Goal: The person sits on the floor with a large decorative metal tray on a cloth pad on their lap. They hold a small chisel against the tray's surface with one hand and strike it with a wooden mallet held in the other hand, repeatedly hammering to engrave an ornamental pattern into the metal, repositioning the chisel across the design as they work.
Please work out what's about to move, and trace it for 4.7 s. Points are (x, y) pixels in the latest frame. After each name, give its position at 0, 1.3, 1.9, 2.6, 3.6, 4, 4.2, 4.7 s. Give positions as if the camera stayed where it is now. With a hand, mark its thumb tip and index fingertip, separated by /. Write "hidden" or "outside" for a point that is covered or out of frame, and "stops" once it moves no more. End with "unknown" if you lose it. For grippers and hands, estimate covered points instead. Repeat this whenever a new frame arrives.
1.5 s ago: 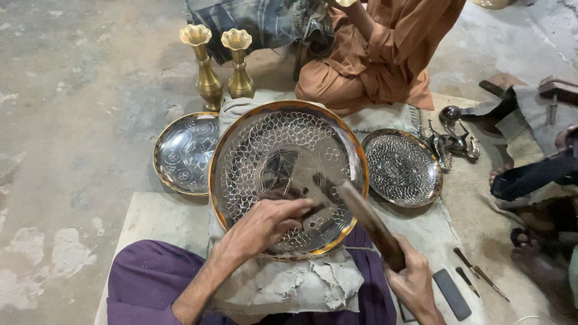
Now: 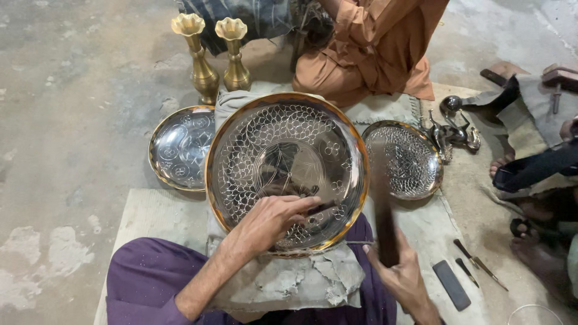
wooden mallet stick: (384, 212) (290, 147) (283, 148) (303, 150) (328, 180) (347, 147) (348, 167) (351, 186)
small metal chisel: (317, 210) (280, 201) (277, 203) (287, 199) (298, 201) (305, 199) (309, 200) (302, 199)
left hand: (304, 221)/(317, 197) (290, 217)/(279, 193) (293, 213)/(275, 194) (296, 213)/(282, 190) (296, 216)/(295, 185) (298, 219)/(302, 191) (301, 219)/(305, 189) (296, 214)/(301, 188)
right hand: (368, 249)/(378, 230) (350, 181)/(326, 133) (352, 179)/(323, 128) (365, 173)/(345, 141) (385, 198)/(362, 163) (374, 198)/(369, 171) (384, 204)/(379, 175) (400, 218)/(386, 189)

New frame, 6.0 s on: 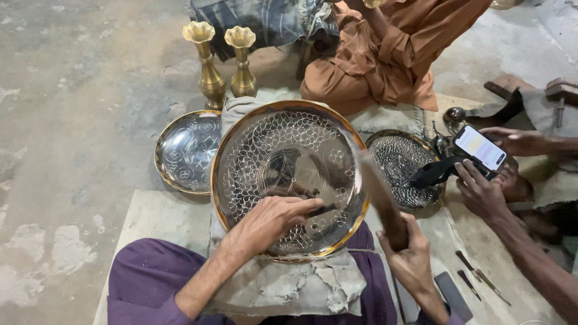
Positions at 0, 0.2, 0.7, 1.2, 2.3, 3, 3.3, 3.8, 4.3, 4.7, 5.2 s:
wooden mallet stick: (382, 201) (356, 194) (325, 177) (282, 152) (282, 166) (272, 165) (281, 157) (292, 160) (308, 158) (340, 177) (354, 160)
small metal chisel: (318, 211) (315, 204) (293, 201) (278, 205) (274, 209) (277, 206) (284, 202) (287, 200) (293, 199) (297, 200) (287, 191)
left hand: (302, 221)/(320, 198) (301, 218)/(313, 192) (288, 215)/(287, 186) (286, 218)/(272, 194) (287, 216)/(272, 203) (290, 216)/(277, 203) (294, 214)/(276, 192) (293, 216)/(280, 191) (297, 215)/(290, 191) (297, 219)/(295, 189) (287, 208)/(282, 179)
right hand: (382, 234)/(391, 215) (392, 228)/(389, 199) (382, 203)/(352, 162) (347, 182)/(308, 133) (346, 166)/(301, 139) (336, 171)/(298, 138) (339, 182)/(308, 135) (353, 178)/(324, 139) (363, 180)/(336, 140) (368, 186)/(343, 160) (376, 202)/(382, 165)

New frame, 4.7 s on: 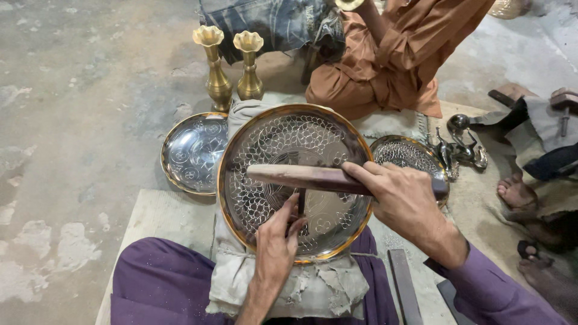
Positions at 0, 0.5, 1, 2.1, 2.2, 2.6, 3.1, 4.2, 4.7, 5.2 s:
wooden mallet stick: (343, 181) (358, 164) (393, 209) (389, 240) (390, 240) (372, 250) (369, 240) (374, 187) (370, 180) (340, 156)
small metal chisel: (301, 203) (290, 194) (325, 214) (331, 220) (331, 220) (330, 227) (326, 225) (300, 195) (284, 199) (287, 195)
left hand: (300, 222)/(299, 192) (290, 211)/(286, 182) (308, 229)/(328, 203) (311, 226)/(336, 210) (312, 227)/(336, 213) (314, 226)/(336, 220) (305, 220)/(337, 216) (296, 212)/(298, 184) (293, 211)/(281, 186) (296, 207)/(288, 183)
right hand: (372, 191)/(347, 164) (379, 206)/(385, 170) (383, 246)/(395, 225) (385, 267)/(397, 251) (384, 267)/(396, 251) (373, 272)/(379, 254) (381, 268)/(384, 247) (382, 201)/(365, 169) (386, 191)/(344, 157) (376, 181)/(355, 129)

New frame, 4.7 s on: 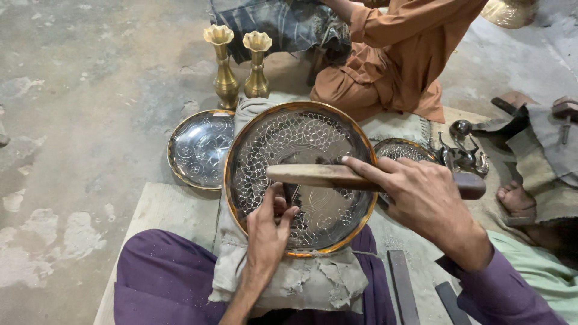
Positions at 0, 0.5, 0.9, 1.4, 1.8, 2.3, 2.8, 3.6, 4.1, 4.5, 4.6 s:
wooden mallet stick: (372, 180) (343, 155) (381, 174) (394, 182) (387, 164) (381, 203) (393, 231) (375, 226) (378, 234) (389, 233) (390, 233)
small metal chisel: (286, 196) (290, 192) (297, 191) (314, 191) (308, 191) (323, 208) (325, 218) (322, 211) (322, 216) (309, 199) (308, 202)
left hand: (295, 208)/(284, 183) (298, 204)/(291, 180) (302, 204)/(295, 178) (304, 207)/(310, 181) (303, 208)/(307, 180) (311, 225)/(324, 197) (312, 227)/(329, 206) (305, 223)/(325, 198) (308, 228)/(328, 205) (301, 217)/(311, 189) (299, 221)/(309, 193)
right hand: (387, 191)/(347, 156) (377, 180)/(359, 129) (394, 182)/(357, 149) (412, 202)/(392, 161) (405, 203)/(402, 154) (403, 236)/(401, 199) (391, 252)/(405, 232) (401, 259)/(397, 223) (401, 261)/(399, 237) (401, 267)/(405, 233) (399, 265)/(405, 233)

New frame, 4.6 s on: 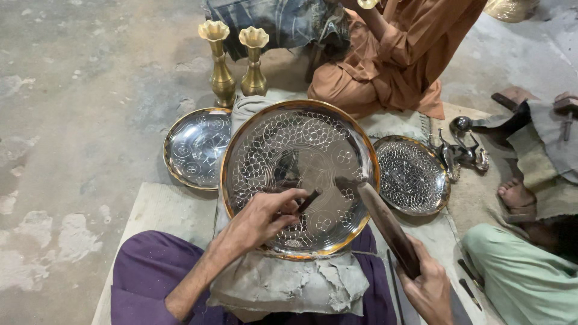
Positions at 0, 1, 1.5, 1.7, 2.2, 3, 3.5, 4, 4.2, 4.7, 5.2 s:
wooden mallet stick: (390, 231) (375, 225) (367, 240) (370, 259) (405, 238) (433, 272) (424, 222) (398, 183) (374, 186) (376, 185) (380, 176)
small metal chisel: (307, 201) (307, 206) (313, 220) (317, 232) (315, 217) (284, 186) (323, 185) (326, 187) stops
left hand: (298, 222)/(307, 193) (296, 228)/(307, 197) (300, 231)/(319, 208) (298, 235)/(322, 223) (299, 230)/(317, 204) (287, 209)/(281, 176) (317, 200)/(324, 174) (320, 205)/(330, 178) (319, 205)/(331, 179) (322, 207)/(335, 178) (319, 208)/(330, 179)
right hand: (399, 263)/(405, 232) (391, 256)/(393, 218) (389, 273)/(390, 240) (381, 285)/(389, 257) (385, 271)/(397, 248) (372, 288)/(391, 264) (400, 264)/(411, 242) (409, 224)/(423, 188) (410, 223)/(403, 180) (409, 224)/(401, 182) (407, 223)/(410, 178)

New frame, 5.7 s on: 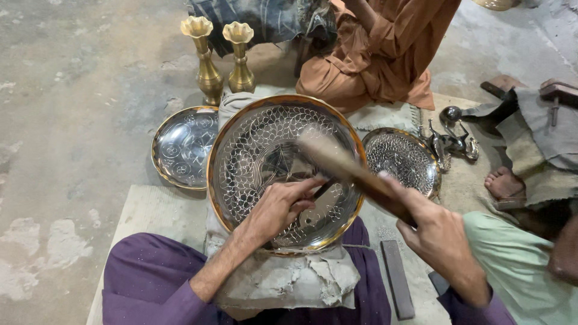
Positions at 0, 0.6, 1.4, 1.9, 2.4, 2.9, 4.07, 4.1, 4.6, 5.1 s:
wooden mallet stick: (363, 181) (377, 188) (345, 171) (331, 170) (378, 186) (369, 216) (401, 204) (419, 201) (406, 167) (356, 148)
small metal chisel: (322, 190) (324, 190) (301, 184) (303, 185) (324, 195) (333, 210) (329, 209) (331, 211) (318, 195) (305, 190)
left hand: (313, 207)/(325, 178) (311, 206)/(324, 177) (299, 201)/(300, 175) (303, 201)/(303, 170) (312, 211)/(326, 183) (317, 216)/(339, 201) (313, 218)/(335, 198) (313, 218)/(337, 199) (305, 207)/(319, 180) (300, 207)/(301, 182)
right hand: (399, 224)/(389, 176) (401, 229)/(404, 189) (389, 205)/(367, 157) (380, 200)/(351, 151) (398, 228)/(397, 199) (388, 252)/(390, 227) (395, 229)/(411, 204) (394, 226)/(417, 204) (392, 211)/(412, 175) (388, 188)/(383, 139)

